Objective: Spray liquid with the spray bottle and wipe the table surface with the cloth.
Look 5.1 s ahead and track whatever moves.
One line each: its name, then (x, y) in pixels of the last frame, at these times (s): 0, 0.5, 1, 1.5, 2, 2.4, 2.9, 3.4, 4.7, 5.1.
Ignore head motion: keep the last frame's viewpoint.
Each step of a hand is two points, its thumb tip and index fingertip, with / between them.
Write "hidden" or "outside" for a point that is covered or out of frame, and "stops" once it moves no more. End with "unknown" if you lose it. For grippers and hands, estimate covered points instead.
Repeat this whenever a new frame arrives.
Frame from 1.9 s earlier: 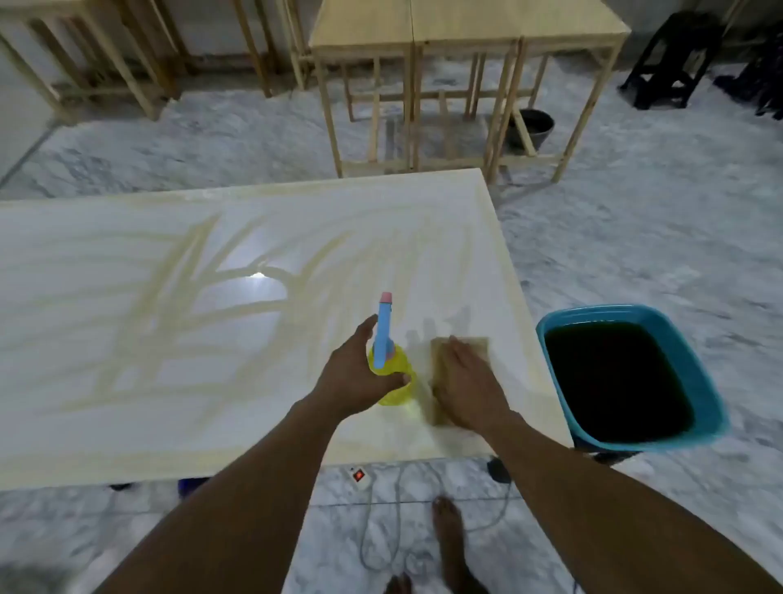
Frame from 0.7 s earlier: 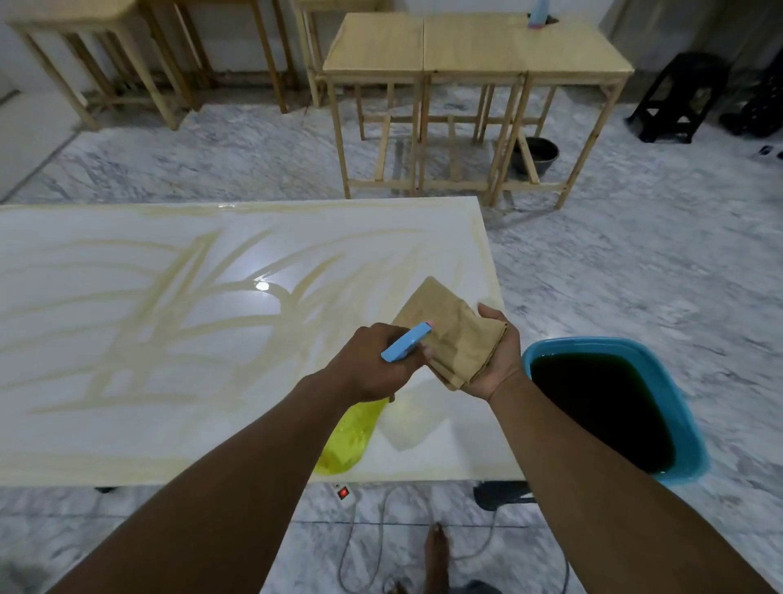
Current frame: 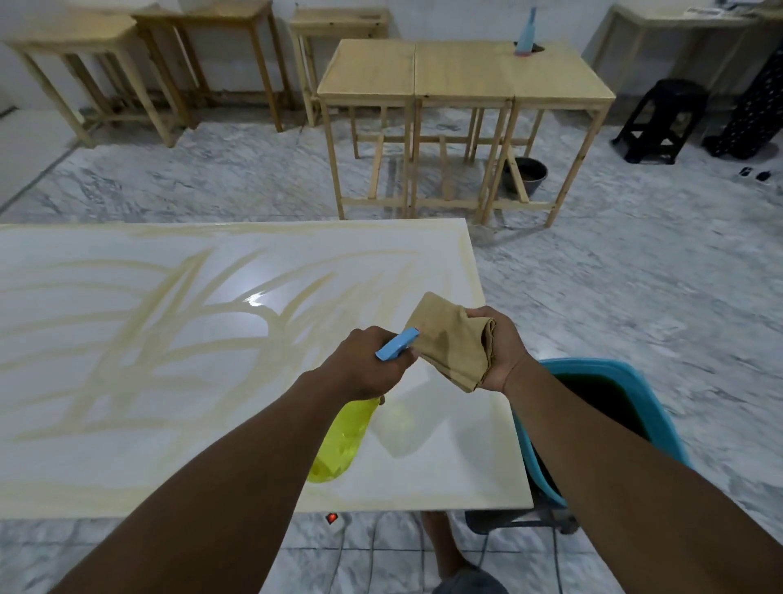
yellow spray bottle with blue nozzle: (357, 410) (376, 304) (383, 290) (373, 324) (354, 406) (348, 385) (353, 315) (318, 343) (270, 334) (276, 311)
folded tan cloth: (450, 339) (442, 239) (421, 241) (429, 277) (415, 391) (423, 352) (393, 215) (388, 258) (348, 238) (352, 239)
left hand: (413, 348)/(394, 364) (399, 247)/(389, 266) (399, 237)/(391, 256) (393, 268)/(383, 287) (377, 333)/(368, 356) (373, 312)/(366, 331) (372, 258)/(362, 281) (334, 282)/(326, 304) (291, 272)/(280, 297) (297, 257)/(288, 279)
right hand: (462, 314)/(439, 323) (445, 233)/(436, 233) (434, 263)/(423, 249) (433, 300)/(413, 282) (409, 411)/(398, 400) (427, 338)/(416, 340) (403, 222)/(393, 212) (397, 279)/(377, 266) (356, 232)/(341, 234) (356, 257)/(345, 247)

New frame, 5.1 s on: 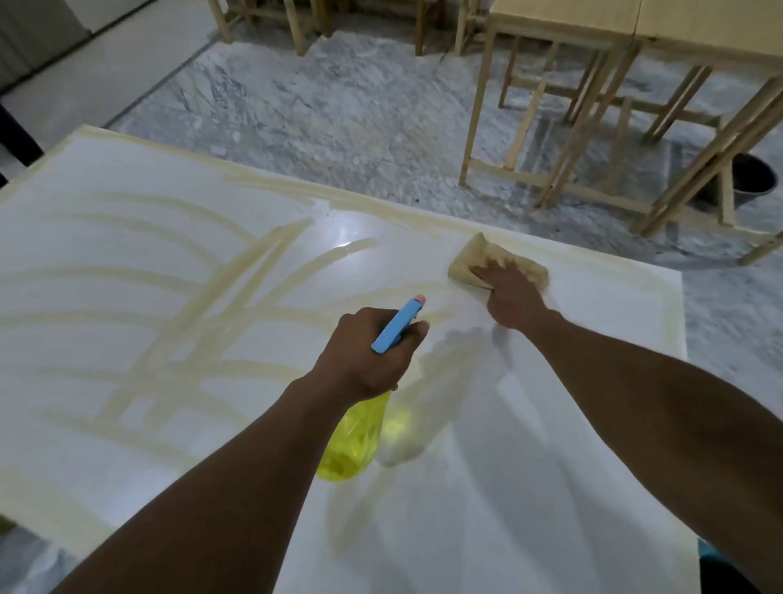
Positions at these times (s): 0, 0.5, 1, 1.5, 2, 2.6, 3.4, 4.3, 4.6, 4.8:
yellow spray bottle with blue nozzle: (365, 404) (241, 565) outside (253, 431) (249, 417) outside (133, 426) (23, 549) outside outside
folded tan cloth: (495, 267) (434, 421) (357, 567) (442, 267) (428, 276) (307, 544) (362, 293) (291, 429) (202, 538) (190, 510)
left hand: (420, 320)/(395, 349) (314, 466)/(291, 484) (233, 574)/(216, 584) (321, 342)/(296, 370) (311, 337)/(287, 365) outside (212, 354)/(186, 376) (106, 470)/(94, 485) outside outside
right hand: (491, 294)/(478, 269) (433, 461)/(407, 415) (383, 566)/(358, 531) (450, 261)/(436, 251) (430, 302)/(411, 280) (291, 587)/(283, 544) (373, 287)/(363, 272) (277, 466)/(272, 427) (213, 565)/(204, 533) (206, 523)/(213, 488)

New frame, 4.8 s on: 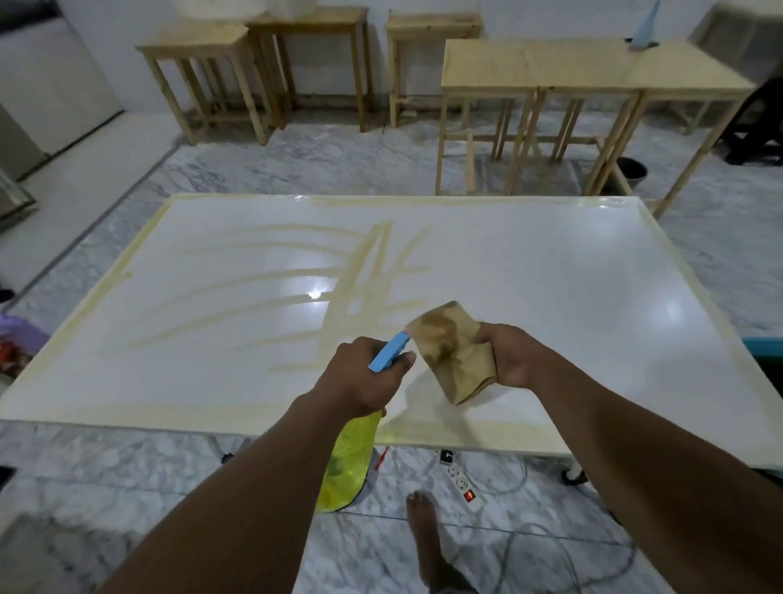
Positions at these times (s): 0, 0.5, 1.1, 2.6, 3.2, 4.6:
yellow spray bottle with blue nozzle: (357, 429) (352, 285) (337, 286) (315, 266) (298, 299) (262, 398)
folded tan cloth: (451, 350) (434, 219) (420, 233) (391, 190) (382, 252) (352, 306)
left hand: (409, 349)/(383, 375) (388, 243)/(369, 257) (370, 243)/(355, 260) (345, 217)/(330, 239) (330, 249)/(317, 269) (317, 342)/(286, 366)
right hand: (474, 343)/(458, 336) (442, 214)/(430, 213) (423, 251)/(408, 241) (391, 183)/(389, 189) (382, 272)/(368, 260) (370, 299)/(351, 285)

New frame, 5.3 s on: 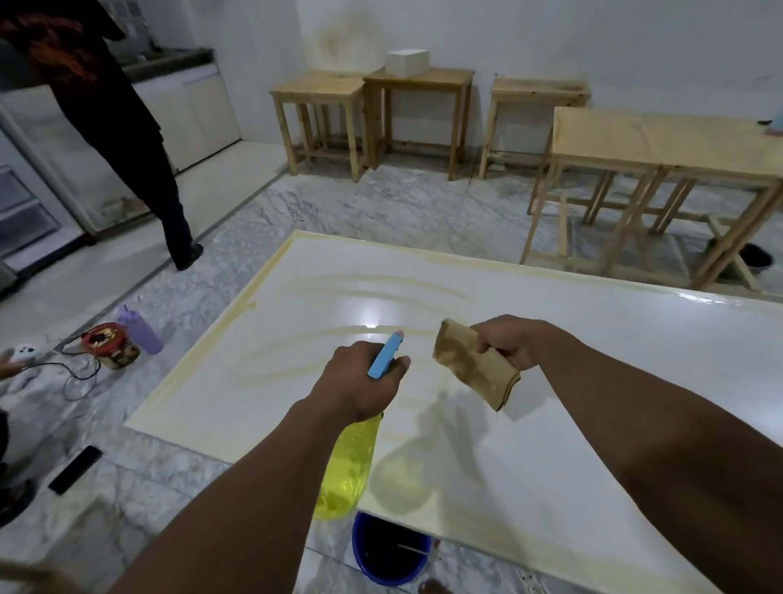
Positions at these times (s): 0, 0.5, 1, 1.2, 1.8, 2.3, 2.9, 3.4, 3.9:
yellow spray bottle with blue nozzle: (355, 434) (383, 316) (373, 337) (358, 366) (290, 450) (358, 328) (366, 337) (267, 460) (256, 392)
folded tan cloth: (475, 364) (455, 256) (452, 302) (441, 346) (409, 427) (461, 265) (463, 319) (428, 446) (383, 371)
left hand: (405, 355)/(382, 382) (408, 268)/(393, 286) (398, 287)/(385, 306) (388, 310)/(374, 330) (342, 376)/(326, 398) (398, 281)/(385, 300) (402, 292)/(386, 310) (325, 388)/(305, 413) (308, 331)/(291, 351)
right hand: (488, 351)/(469, 345) (459, 256)/(449, 253) (441, 321)/(439, 310) (440, 371)/(424, 348) (416, 420)/(407, 423) (468, 263)/(461, 267) (463, 334)/(451, 320) (430, 469)/(414, 446) (390, 365)/(387, 358)

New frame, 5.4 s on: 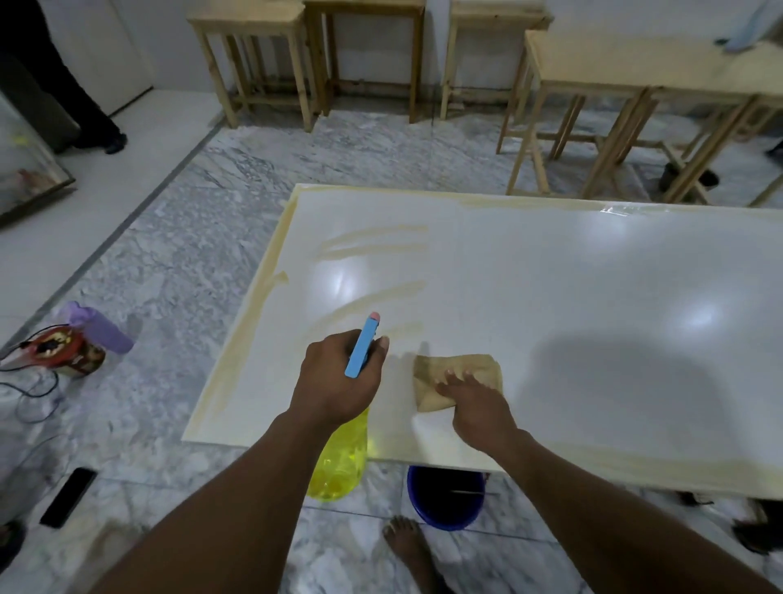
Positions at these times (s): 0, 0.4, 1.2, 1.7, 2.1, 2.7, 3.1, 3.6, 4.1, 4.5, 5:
yellow spray bottle with blue nozzle: (346, 423) (336, 370) (331, 269) (315, 367) (269, 437) (282, 257) (275, 267) (236, 376) (212, 387) (237, 279) (224, 283)
folded tan cloth: (456, 381) (433, 328) (409, 224) (412, 322) (391, 367) (362, 181) (367, 231) (354, 346) (342, 350) (338, 199) (328, 231)
left hand: (385, 334)/(363, 368) (377, 287)/(356, 319) (359, 220)/(343, 239) (348, 294)/(330, 322) (315, 340)/(292, 376) (311, 198)/(295, 223) (302, 213)/(286, 237) (271, 291)/(255, 324) (253, 297)/(242, 328) (266, 216)/(256, 241) (249, 226)/(235, 252)
right hand: (466, 406)/(436, 384) (448, 319)/(434, 318) (411, 242)/(396, 229) (411, 343)/(392, 322) (397, 359)/(388, 363) (358, 175)/(360, 184) (365, 247)/(356, 239) (356, 367)/(337, 341) (355, 334)/(340, 335) (338, 189)/(336, 197) (323, 245)/(320, 235)

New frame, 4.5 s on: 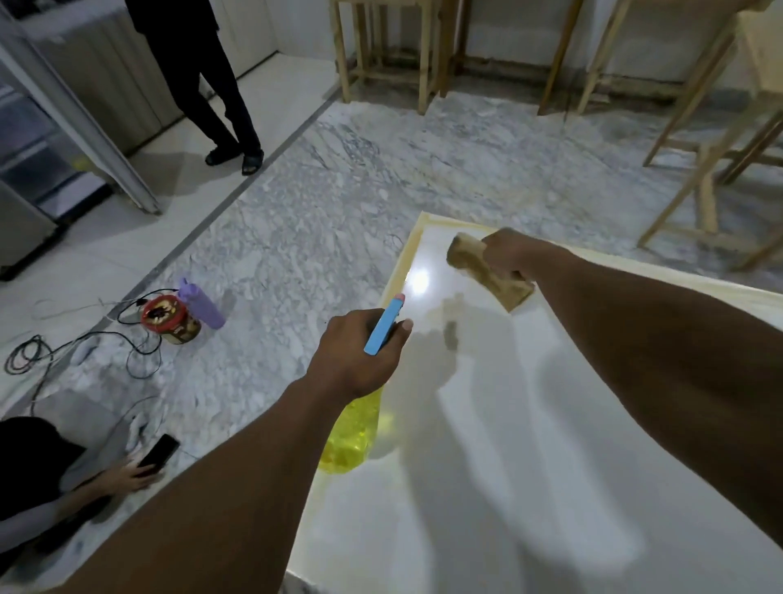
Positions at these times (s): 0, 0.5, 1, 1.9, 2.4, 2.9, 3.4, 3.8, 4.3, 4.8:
yellow spray bottle with blue nozzle: (358, 400) (339, 396) outside outside (611, 447) (621, 525) outside outside (517, 410) (476, 414)
folded tan cloth: (487, 272) (455, 293) (409, 503) (654, 472) (615, 307) (636, 401) outside outside (593, 287) (541, 329)
left hand: (407, 318)/(386, 344) (380, 318)/(357, 347) (334, 502)/(306, 539) (654, 530)/(601, 570) (657, 362)/(626, 394) (675, 429)/(633, 453) outside outside (574, 328)/(537, 356) (518, 340)/(493, 367)
right hand: (489, 260)/(484, 269) (447, 311)/(443, 294) (399, 538)/(390, 491) (683, 486)/(642, 452) (639, 320)/(614, 303) (630, 439)/(612, 398) outside outside/(664, 578) (583, 284)/(579, 288) (522, 353)/(518, 323)

